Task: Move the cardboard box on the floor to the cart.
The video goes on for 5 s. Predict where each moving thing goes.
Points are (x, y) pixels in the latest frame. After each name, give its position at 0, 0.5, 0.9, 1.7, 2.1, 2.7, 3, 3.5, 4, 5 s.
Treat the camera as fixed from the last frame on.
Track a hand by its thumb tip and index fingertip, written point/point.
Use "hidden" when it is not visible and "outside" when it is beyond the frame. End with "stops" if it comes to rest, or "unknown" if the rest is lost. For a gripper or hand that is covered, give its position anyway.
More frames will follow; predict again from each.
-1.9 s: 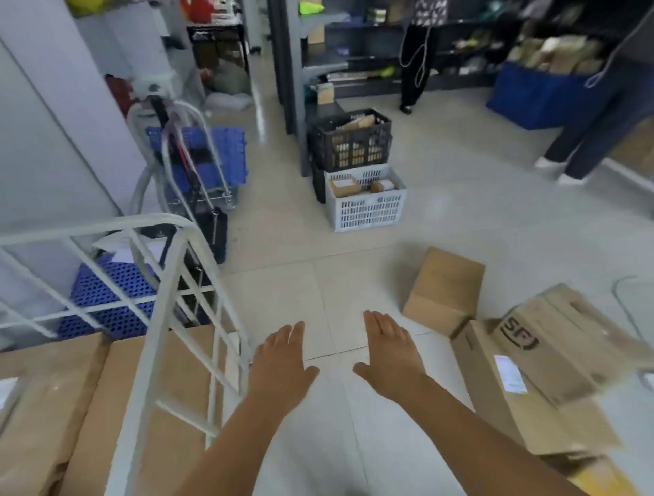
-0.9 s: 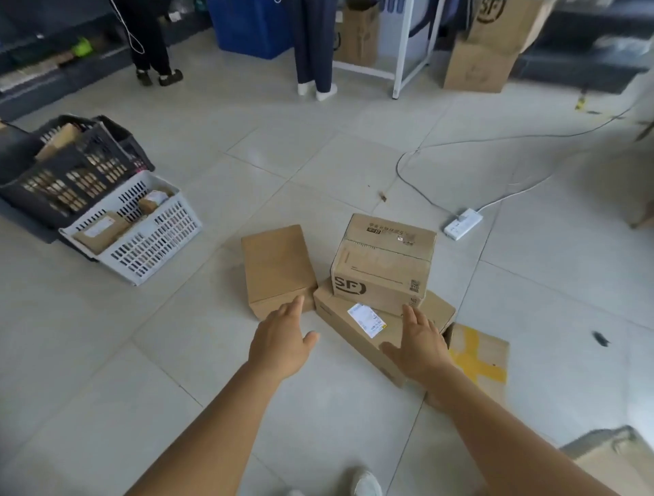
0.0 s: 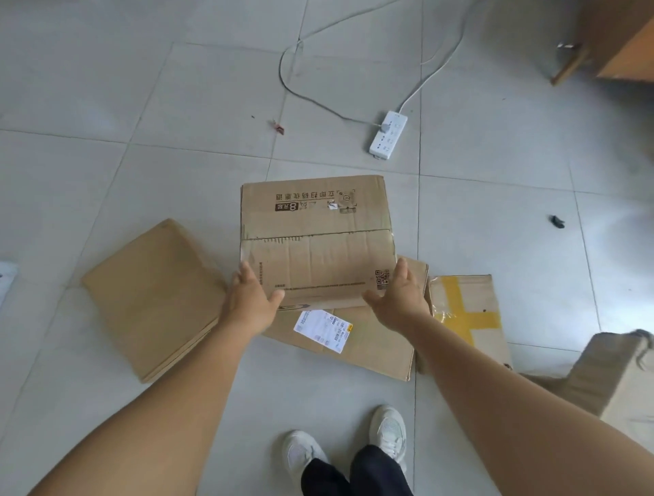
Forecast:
SF-logo cardboard box: (317, 241) (366, 257) (488, 303) (493, 322) stops
long cardboard box with red 40, green text and white label: (347, 335) (347, 335) (347, 335) (347, 335) (347, 335) (335, 296) (335, 297) (312, 270) (316, 273) (211, 232)
left hand: (281, 286)/(239, 258) (334, 303)/(305, 271) (459, 331)/(436, 289) (469, 345)/(457, 299) (373, 323)/(363, 282) (278, 300)/(261, 271) (281, 296)/(267, 264) (270, 285)/(237, 252) (265, 289)/(223, 257) (89, 298)/outside
right hand: (365, 288)/(400, 259) (422, 304)/(462, 283) (541, 370)/(589, 368) (531, 386)/(589, 371) (443, 346)/(482, 313) (373, 319)/(407, 295) (374, 319)/(411, 296) (355, 277)/(387, 243) (355, 279)/(396, 249) (314, 222)/(382, 142)

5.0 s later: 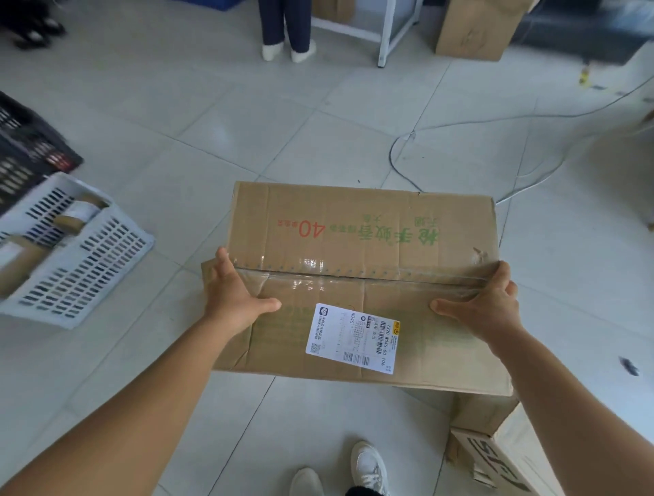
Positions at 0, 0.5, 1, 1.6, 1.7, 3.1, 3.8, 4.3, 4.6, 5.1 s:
long cardboard box with red 40, green text and white label: (362, 286) (257, 293) outside hidden hidden hidden hidden hidden hidden hidden
left hand: (279, 301)/(220, 244) (144, 366)/outside unknown
right hand: (431, 303)/(493, 264) (358, 276)/(413, 199) (99, 382)/(159, 204) unknown

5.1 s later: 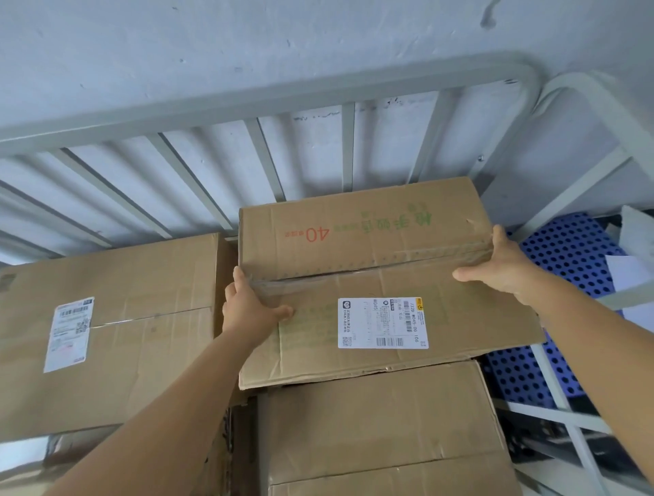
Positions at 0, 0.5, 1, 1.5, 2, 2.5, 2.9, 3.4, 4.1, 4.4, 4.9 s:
long cardboard box with red 40, green text and white label: (378, 280) (373, 284) (363, 319) stops
left hand: (290, 307)/(237, 264) (289, 318)/(243, 273) (253, 420)/(217, 342) outside unknown
right hand: (450, 276)/(490, 230) (450, 285)/(496, 239) (414, 403)/(451, 314) outside unknown

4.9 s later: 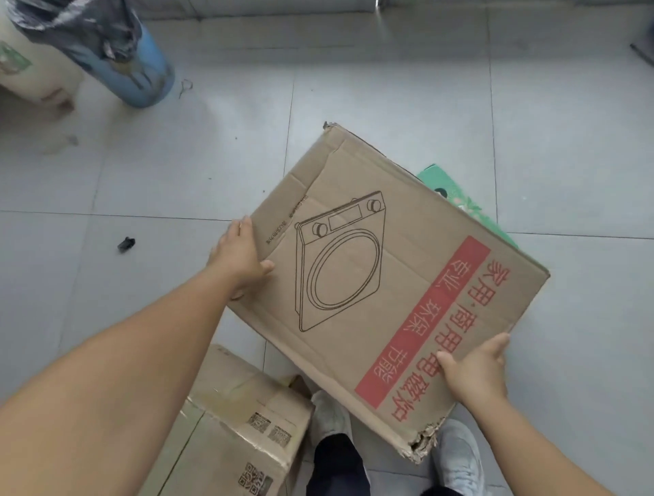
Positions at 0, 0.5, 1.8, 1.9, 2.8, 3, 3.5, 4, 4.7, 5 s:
induction cooker cardboard box with red stripe: (386, 286) (376, 258) hidden hidden hidden hidden hidden hidden hidden hidden
left hand: (274, 263)/(245, 215) (286, 267)/(255, 230) unknown
right hand: (441, 351)/(507, 333) (457, 289)/(501, 273) unknown

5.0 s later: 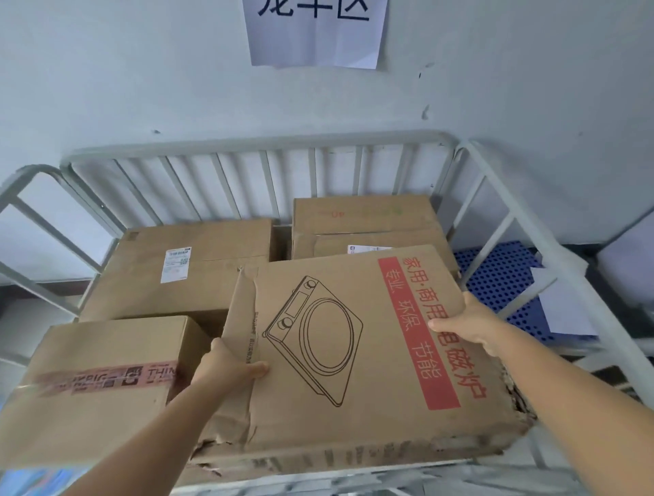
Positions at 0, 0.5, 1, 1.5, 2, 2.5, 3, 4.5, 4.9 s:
induction cooker cardboard box with red stripe: (358, 358) (384, 371) (384, 370) (383, 375) (382, 377) (382, 377) (382, 377) hidden hidden
left hand: (270, 365)/(230, 352) (312, 388)/(276, 372) (324, 395)/(294, 376) (326, 399)/(293, 372) (325, 382)/(308, 348) (391, 413)/(368, 354) outside/(617, 446) unknown
right hand: (425, 326)/(445, 304) (441, 360)/(457, 343) (440, 370)/(455, 349) (435, 376)/(455, 351) (423, 363)/(438, 329) (449, 399)/(471, 353) outside unknown

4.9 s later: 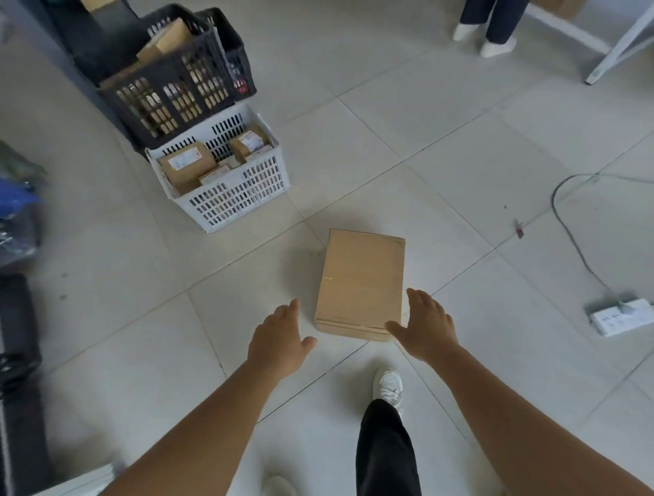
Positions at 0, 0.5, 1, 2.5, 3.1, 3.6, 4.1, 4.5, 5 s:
plain brown cardboard box: (361, 283) (361, 283) (365, 281) (326, 271) (308, 261) (255, 243) (115, 283) outside hidden
left hand: (314, 331)/(295, 294) (349, 306)/(329, 278) (347, 324)/(339, 292) (304, 286)/(274, 280) (277, 277)/(248, 272) (210, 276)/(176, 274) (13, 384)/outside unknown
right hand: (386, 319)/(411, 284) (397, 292)/(407, 260) (383, 312)/(388, 281) (348, 266)/(365, 237) (334, 252)/(352, 220) (286, 218)/(302, 170) (145, 234)/(151, 143) outside unknown

